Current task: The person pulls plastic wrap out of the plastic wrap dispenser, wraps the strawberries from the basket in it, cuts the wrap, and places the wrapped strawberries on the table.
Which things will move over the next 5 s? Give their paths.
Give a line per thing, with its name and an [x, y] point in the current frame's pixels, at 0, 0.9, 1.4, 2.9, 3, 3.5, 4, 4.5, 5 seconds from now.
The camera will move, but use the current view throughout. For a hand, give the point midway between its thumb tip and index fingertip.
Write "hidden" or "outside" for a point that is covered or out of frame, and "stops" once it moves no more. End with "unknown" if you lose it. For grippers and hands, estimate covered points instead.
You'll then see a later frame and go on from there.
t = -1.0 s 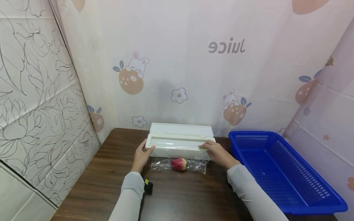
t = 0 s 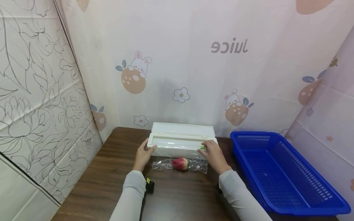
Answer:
green slide cutter: [203, 147] [202, 148] [201, 147] [196, 148] [195, 148] [193, 148] stops
right hand: [206, 148] [206, 149] [205, 150] [201, 150] [201, 150] [199, 150] [197, 148] stops

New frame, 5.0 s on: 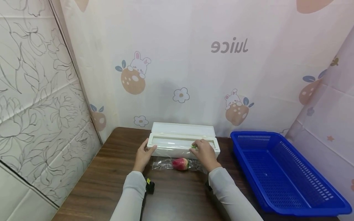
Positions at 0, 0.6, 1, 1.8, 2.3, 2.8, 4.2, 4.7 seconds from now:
green slide cutter: [194, 146] [192, 147] [190, 147] [188, 147] [187, 147] [187, 146] stops
right hand: [197, 149] [195, 149] [194, 149] [193, 149] [193, 149] [190, 149] stops

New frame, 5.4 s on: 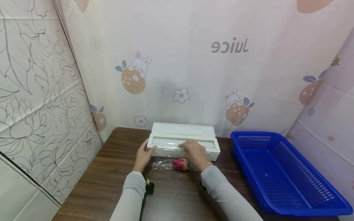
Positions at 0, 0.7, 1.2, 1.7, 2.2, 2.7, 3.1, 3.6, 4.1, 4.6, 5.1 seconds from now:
green slide cutter: [180, 146] [178, 145] [178, 145] [178, 146] [176, 146] [174, 145] [173, 145] [171, 145] stops
right hand: [187, 148] [185, 148] [182, 145] [181, 148] [181, 148] [179, 148] [178, 148] [178, 147] [176, 146] [174, 146] [173, 148]

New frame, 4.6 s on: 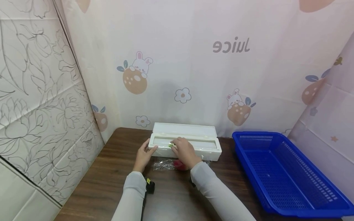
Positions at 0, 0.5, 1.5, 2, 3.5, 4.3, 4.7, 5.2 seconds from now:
green slide cutter: [171, 145] [170, 145] [167, 145] [166, 145] [163, 144] [162, 145] [160, 144] [159, 145]
right hand: [176, 146] [174, 148] [173, 147] [172, 146] [169, 144] [168, 144] [166, 144] [164, 144]

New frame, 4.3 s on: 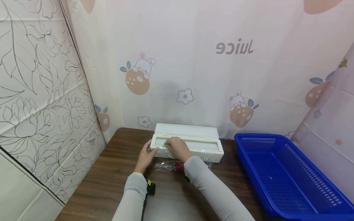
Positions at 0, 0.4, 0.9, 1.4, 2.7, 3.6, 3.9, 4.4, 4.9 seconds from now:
green slide cutter: [164, 145] [162, 145] [161, 146] [159, 145] [156, 145] stops
right hand: [170, 145] [168, 145] [166, 145] [164, 145] [161, 145] [161, 146] [161, 146] [167, 145] [180, 142]

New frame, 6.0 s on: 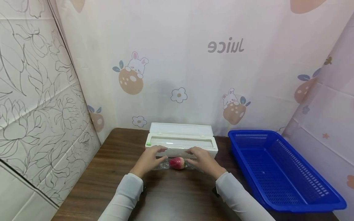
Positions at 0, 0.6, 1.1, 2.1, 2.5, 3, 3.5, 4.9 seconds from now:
strawberry in clear plastic wrap: [177, 163] [177, 163] [178, 162] [180, 177] [180, 177] [179, 177] stops
left hand: [172, 154] [181, 162] [182, 162] [184, 176] [183, 176] [182, 176] [187, 178] [187, 175]
right hand: [191, 157] [186, 163] [186, 164] [189, 176] [188, 174] [187, 177] [187, 176] [189, 173]

